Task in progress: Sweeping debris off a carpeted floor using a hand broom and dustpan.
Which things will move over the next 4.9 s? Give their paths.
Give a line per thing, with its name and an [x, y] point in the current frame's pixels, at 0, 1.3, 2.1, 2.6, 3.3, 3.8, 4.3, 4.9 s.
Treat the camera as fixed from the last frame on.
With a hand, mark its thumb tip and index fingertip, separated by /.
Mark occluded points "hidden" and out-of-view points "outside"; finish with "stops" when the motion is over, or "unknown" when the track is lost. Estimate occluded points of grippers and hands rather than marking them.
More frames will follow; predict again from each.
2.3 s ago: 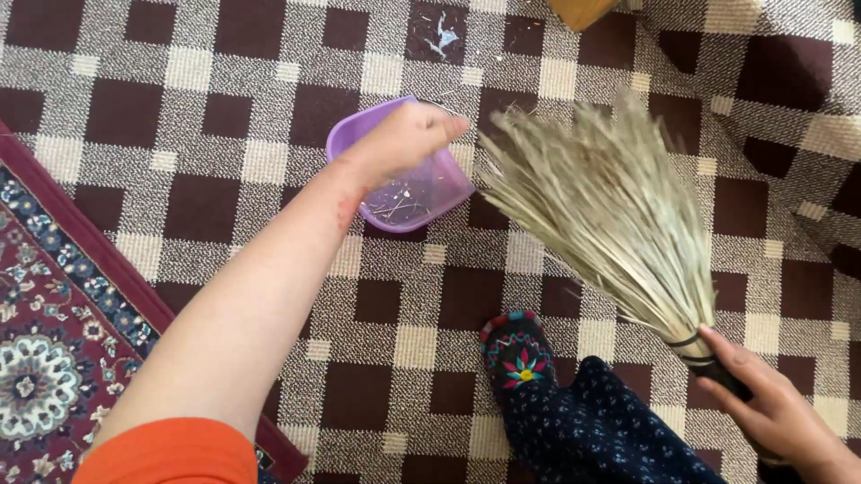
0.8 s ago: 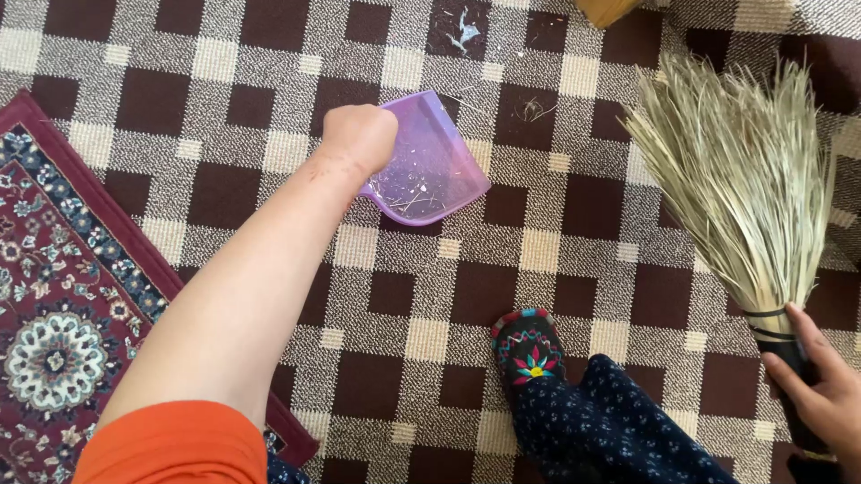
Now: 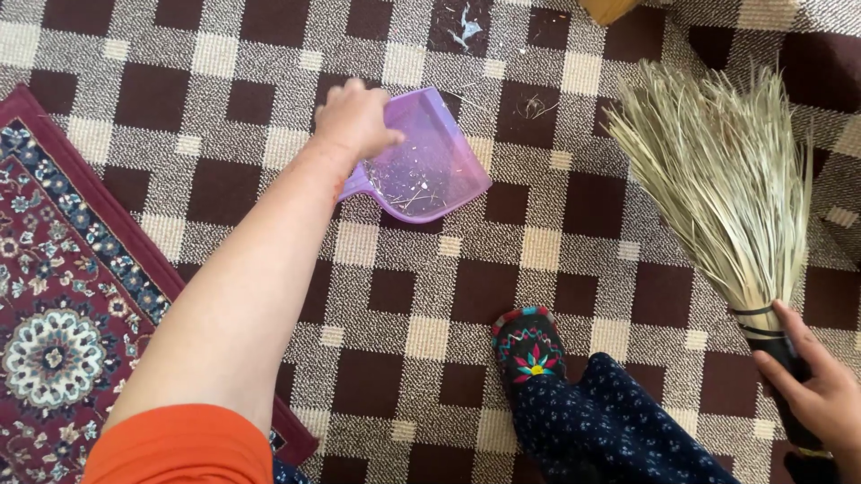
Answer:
purple plastic dustpan: [420, 159] [393, 152] [392, 149] [393, 152] [384, 163] [386, 168] [384, 149] [363, 101]
straw hand broom with black handle: [733, 229] [696, 159] [637, 177] [649, 189] [667, 207] [647, 203] [570, 191] [512, 107]
left hand: [397, 137]/[384, 125] [314, 211]/[301, 203] [311, 194]/[309, 186] [309, 197]/[309, 188] [296, 211]/[298, 201] [296, 216]/[297, 208] [291, 211]/[290, 200] [280, 169]/[278, 163]
right hand: [758, 357]/[783, 312] [712, 257]/[731, 211] [660, 276]/[670, 226] [685, 305]/[701, 246] [684, 306]/[703, 255] [693, 327]/[703, 264] [626, 296]/[629, 239] [570, 183]/[562, 140]

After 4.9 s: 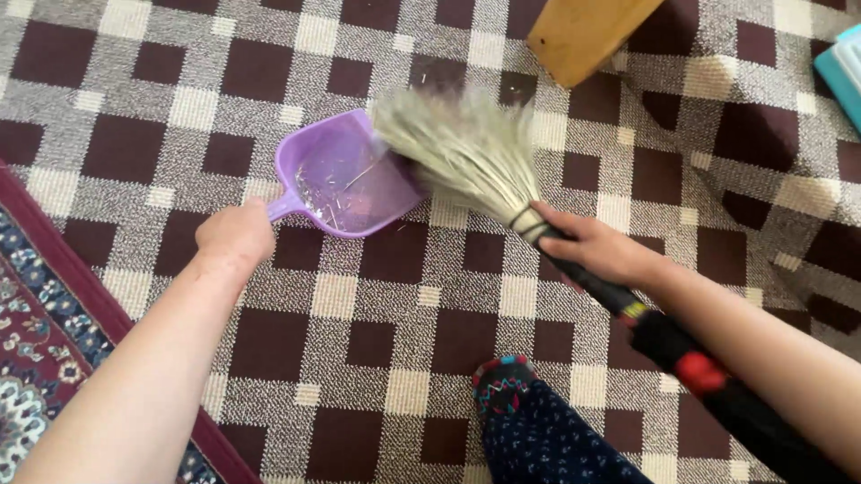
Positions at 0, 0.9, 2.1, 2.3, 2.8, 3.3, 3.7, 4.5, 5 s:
purple plastic dustpan: [344, 175] [330, 176] [324, 199] [316, 230] [287, 255] [294, 270] [294, 270] [321, 238] [250, 181]
straw hand broom with black handle: [487, 172] [539, 136] [529, 168] [576, 169] [517, 252] [510, 298] [533, 326] [633, 272] [589, 257]
left hand: [257, 227]/[254, 220] [260, 234]/[259, 227] [252, 243]/[254, 236] [238, 266]/[239, 256] [288, 256]/[249, 233] [408, 150]/[417, 153] [348, 108]/[363, 129] [293, 272]/[267, 244] [273, 262]/[263, 247]
right hand: [544, 245]/[535, 202] [597, 228]/[594, 172] [589, 273]/[580, 215] [591, 261]/[595, 212] [587, 385]/[578, 317] [592, 442]/[581, 375] [624, 470]/[613, 409] [674, 411]/[684, 357] [630, 391]/[636, 335]

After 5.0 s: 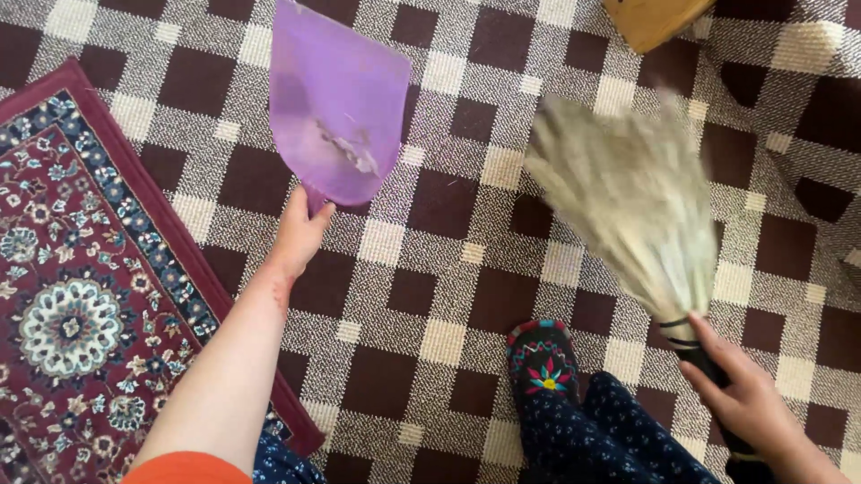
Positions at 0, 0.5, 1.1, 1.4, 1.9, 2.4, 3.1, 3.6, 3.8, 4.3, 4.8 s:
purple plastic dustpan: [336, 108] [289, 109] [263, 129] [258, 136] [296, 161] [309, 147] stops
straw hand broom with black handle: [646, 235] [560, 225] [487, 242] [627, 199] [598, 237] [733, 246] [728, 202] stops
left hand: [332, 206]/[323, 191] [286, 218]/[272, 217] [278, 221]/[264, 222] [274, 228]/[260, 229] [283, 234]/[258, 234] [474, 244]/[447, 232] [443, 198]/[437, 203] [416, 111]/[407, 116] [442, 70]/[428, 73] [302, 159]/[292, 153] [285, 173]/[276, 178]
right hand: [681, 368]/[694, 314] [638, 329]/[624, 280] [573, 345]/[558, 297] [664, 321]/[666, 263] [656, 370]/[660, 314] [698, 346]/[738, 316] [513, 199]/[516, 187] [614, 156]/[620, 153] [631, 151]/[638, 142] [625, 142]/[630, 137] [611, 146]/[613, 141]

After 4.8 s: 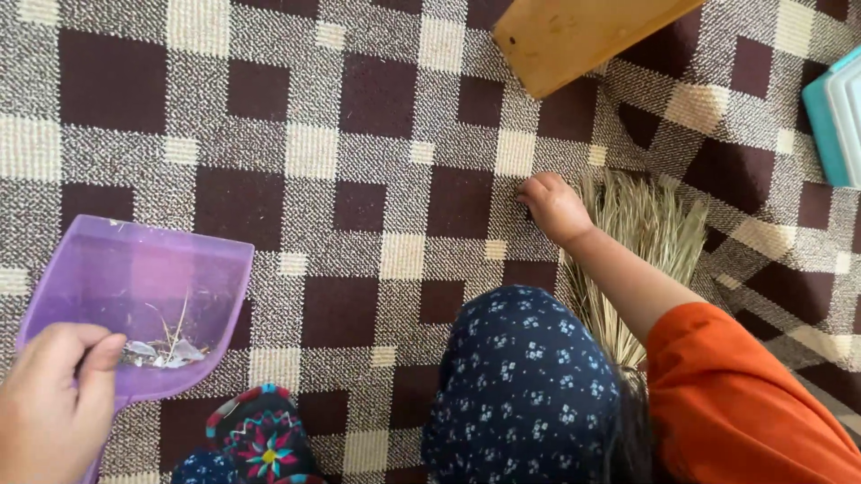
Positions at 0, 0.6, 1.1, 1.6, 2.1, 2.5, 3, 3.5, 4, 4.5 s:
left hand: [110, 346]/[99, 354] [106, 321]/[94, 329] [122, 314]/[110, 305] [117, 322]/[94, 320] [125, 322]/[96, 328] [122, 319]/[95, 324] [102, 329]/[76, 338] [104, 331]/[77, 339] [90, 349]/[65, 361] [81, 356]/[54, 369]
right hand: [520, 198]/[522, 191] [543, 146]/[549, 141] [187, 302]/[188, 294] [236, 270]/[238, 245] [518, 100]/[529, 92] [501, 101]/[504, 103] [414, 130]/[420, 127] [408, 103]/[414, 100] [370, 114]/[367, 109] [320, 117]/[321, 105]

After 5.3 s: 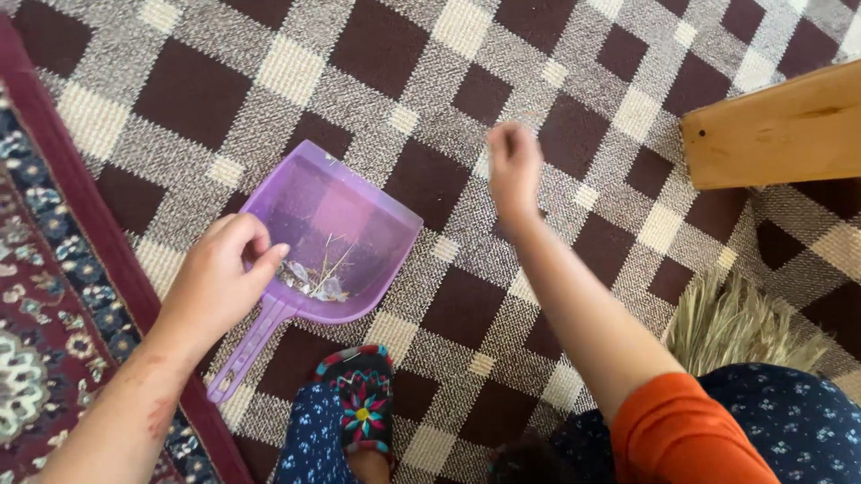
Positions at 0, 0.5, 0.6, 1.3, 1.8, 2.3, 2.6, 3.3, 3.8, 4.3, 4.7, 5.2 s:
purple plastic dustpan: [327, 235] [327, 235] [327, 235] [327, 235] [327, 235] [327, 235] [327, 235] [327, 235] [327, 208] [225, 43] [316, 39] [419, 135]
straw hand broom with black handle: [737, 329] [737, 329] [737, 329] [737, 329] [737, 329] [737, 329] [737, 329] [737, 329] [737, 329] [737, 329] [737, 329] [688, 372]
left hand: [282, 251]/[259, 252] [285, 250]/[268, 248] [287, 253]/[272, 250] [293, 253]/[286, 245] [289, 253]/[283, 244] [275, 260]/[268, 254] [269, 269]/[264, 262] [261, 283]/[251, 272] [293, 317]/[271, 309] [208, 309]/[200, 266] [290, 234]/[293, 210] [370, 271]/[363, 261]
right hand: [488, 137]/[488, 141] [328, 230]/[323, 214] [322, 246]/[315, 220] [497, 131]/[500, 120] [520, 115]/[526, 116] [435, 165]/[433, 159] [505, 122]/[511, 114] [386, 175]/[383, 162] [449, 161]/[435, 142] [718, 228]/[703, 207] [803, 297]/[814, 245] [631, 474]/[671, 482]

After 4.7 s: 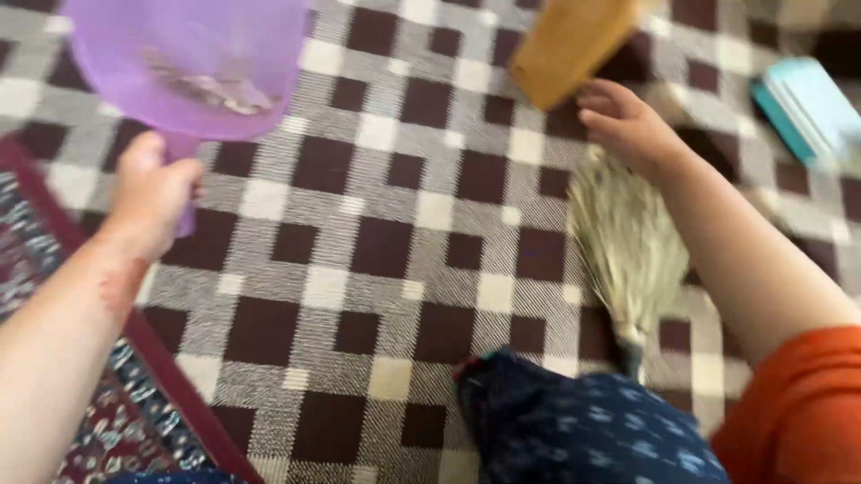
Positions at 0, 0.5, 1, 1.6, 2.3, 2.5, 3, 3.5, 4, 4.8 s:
purple plastic dustpan: [191, 56] [308, 124] [292, 158] [203, 184] [215, 232] [219, 237] [220, 242] [226, 225] [231, 217] [248, 235]
straw hand broom with black handle: [627, 255] [618, 260] [591, 191] [515, 171] [445, 11] [453, 8] [459, 37] [407, 125] [439, 121] [499, 119]
left hand: [198, 170]/[197, 156] [288, 219]/[283, 217] [266, 249]/[261, 244] [189, 272]/[184, 268] [190, 297]/[195, 290] [189, 305]/[187, 287] [192, 314]/[184, 300] [188, 297]/[195, 280] [202, 282]/[209, 281] [182, 296]/[192, 281]
right hand: [588, 121]/[588, 91] [605, 367]/[649, 365] [607, 314]/[645, 273] [556, 299]/[569, 254] [486, 95]/[491, 55] [477, 79]/[482, 57] [544, 113]/[537, 78] [500, 175]/[491, 139] [496, 191]/[503, 162] [550, 227]/[557, 194]

